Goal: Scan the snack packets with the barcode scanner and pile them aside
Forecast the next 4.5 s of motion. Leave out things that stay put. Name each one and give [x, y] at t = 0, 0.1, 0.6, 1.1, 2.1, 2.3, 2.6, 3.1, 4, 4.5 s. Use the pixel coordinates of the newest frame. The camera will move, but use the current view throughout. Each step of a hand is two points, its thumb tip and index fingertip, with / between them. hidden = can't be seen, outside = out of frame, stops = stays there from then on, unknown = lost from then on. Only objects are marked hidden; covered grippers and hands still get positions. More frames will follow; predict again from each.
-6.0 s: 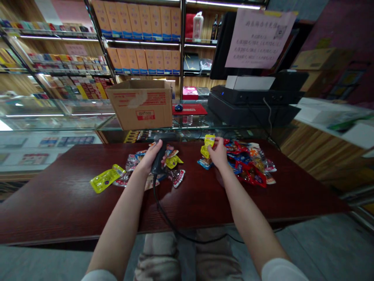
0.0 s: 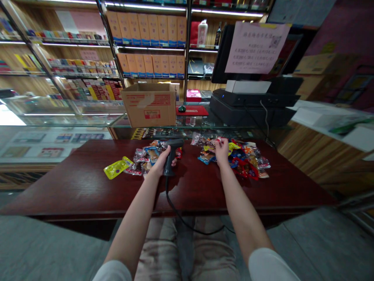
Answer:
black barcode scanner: [171, 154] [172, 154] [172, 153] [168, 154] [162, 154] [164, 156] [163, 155] [174, 155] [175, 156] [177, 157]
small clear snack packet: [200, 140] [203, 138] [209, 141] [209, 137] hidden hidden hidden hidden hidden hidden
red snack packet: [178, 152] [178, 152] [178, 152] [178, 152] [178, 152] [174, 148] [197, 140] [206, 147] [216, 147] [213, 148]
left hand: [171, 144]/[177, 150] [171, 144]/[178, 150] [172, 144]/[178, 151] [164, 140]/[172, 148] [161, 142]/[166, 147] [165, 143]/[171, 149] [163, 141]/[172, 149] [175, 147]/[183, 157] [176, 148]/[183, 158] [178, 150]/[184, 160]
right hand: [214, 140]/[218, 141] [215, 139]/[219, 141] [211, 140]/[216, 141] [216, 139]/[219, 140] [175, 154]/[181, 149] [178, 152]/[183, 151] [200, 145]/[205, 144] [209, 149]/[212, 148] [213, 144]/[211, 149] [216, 142]/[206, 148]

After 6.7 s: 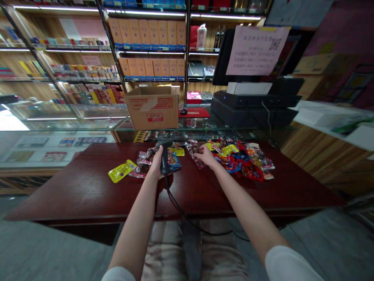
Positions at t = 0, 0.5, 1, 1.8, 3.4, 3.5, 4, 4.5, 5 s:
black barcode scanner: [165, 155] [176, 156] [178, 157] [182, 158] [165, 155] [167, 156] [175, 157] [184, 162] [178, 158]
clear packet of dark snack: [195, 154] [219, 153] [220, 153] [210, 158] hidden hidden hidden hidden hidden
blue-edged snack packet: [174, 162] hidden hidden hidden [190, 157] [194, 155] [201, 153] [202, 155] [202, 150]
left hand: [161, 144]/[171, 152] [175, 148]/[182, 157] [178, 149]/[187, 159] [182, 152]/[189, 159] [163, 144]/[172, 151] [165, 144]/[174, 152] [174, 148]/[183, 157] [185, 155]/[191, 162] [179, 149]/[185, 157]
right hand: [193, 154]/[198, 150] [217, 148]/[216, 149] [219, 149]/[211, 156] [208, 153]/[207, 160] [192, 155]/[197, 157] [198, 153]/[203, 156] [201, 158]/[206, 150] [196, 163]/[199, 151] [202, 156]/[205, 144]

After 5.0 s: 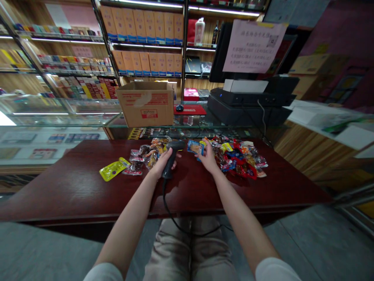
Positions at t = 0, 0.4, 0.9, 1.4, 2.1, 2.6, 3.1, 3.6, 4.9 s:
black barcode scanner: [172, 155] [156, 156] [157, 155] [156, 154] [158, 153] [170, 156] [170, 156] [178, 161] [155, 155]
blue-edged snack packet: [196, 148] [236, 146] [230, 147] [230, 147] [230, 147] [230, 147] [230, 147] [230, 147] hidden
blue-edged snack packet: hidden hidden hidden [176, 142] [181, 137] [198, 148] [199, 147] [198, 149] [222, 152]
left hand: [173, 147]/[179, 155] [156, 143]/[160, 149] [157, 143]/[160, 149] [156, 142]/[159, 149] [157, 142]/[161, 148] [170, 145]/[177, 153] [170, 146]/[177, 153] [181, 154]/[185, 162] [153, 143]/[159, 150]
right hand: [197, 154]/[200, 141] [227, 147]/[241, 139] [203, 151]/[202, 144] [174, 143]/[176, 139] [181, 142]/[182, 136] [197, 152]/[202, 140] [196, 156]/[204, 138] [194, 157]/[203, 137] [173, 151]/[176, 145]

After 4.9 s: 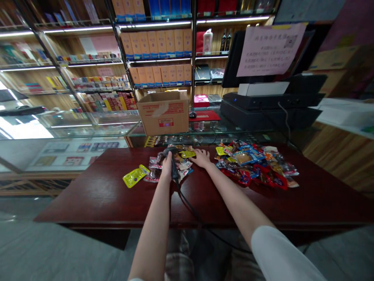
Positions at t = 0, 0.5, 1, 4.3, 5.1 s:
black barcode scanner: [173, 162] [173, 161] [183, 160] [182, 159] [188, 162]
yellow snack packet: [188, 154] [195, 154] [213, 151] [254, 151] [254, 151]
clear snack packet with orange and white top: hidden hidden hidden [213, 152] [219, 145]
left hand: [171, 150]/[176, 157] [172, 150]/[176, 155] [181, 150]/[188, 159] [180, 150]/[188, 158] [187, 152]/[193, 158]
right hand: [189, 157]/[192, 151] [201, 156]/[200, 155] [216, 154]/[217, 152] [219, 157]/[224, 157] [221, 158]/[224, 153]

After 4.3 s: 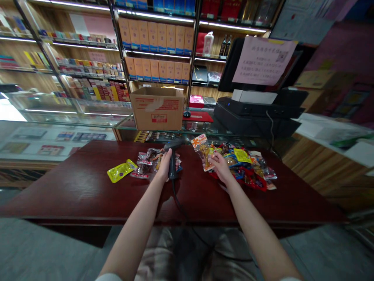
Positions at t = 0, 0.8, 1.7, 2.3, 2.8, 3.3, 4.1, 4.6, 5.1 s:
black barcode scanner: [172, 157] [178, 159] [180, 162] [178, 160] [179, 159] [176, 158] [149, 159] [152, 159] [161, 161]
clear snack packet with orange and white top: [203, 151] [209, 145] [210, 153] [211, 154] [205, 149] [212, 145] [226, 151] stops
clear snack packet with white top: hidden hidden hidden hidden hidden hidden hidden [190, 151] [203, 148]
left hand: [171, 147]/[178, 156] [178, 150]/[183, 156] [181, 151]/[187, 159] [178, 149]/[185, 157] [178, 149]/[186, 156] [174, 147]/[184, 157] [149, 147]/[157, 153] [152, 148]/[161, 157] [161, 154]/[170, 164]
right hand: [209, 157]/[213, 157] [211, 158]/[213, 154] [218, 158]/[213, 160] [215, 162]/[218, 155] [209, 158]/[211, 158] [216, 156]/[222, 151] unknown

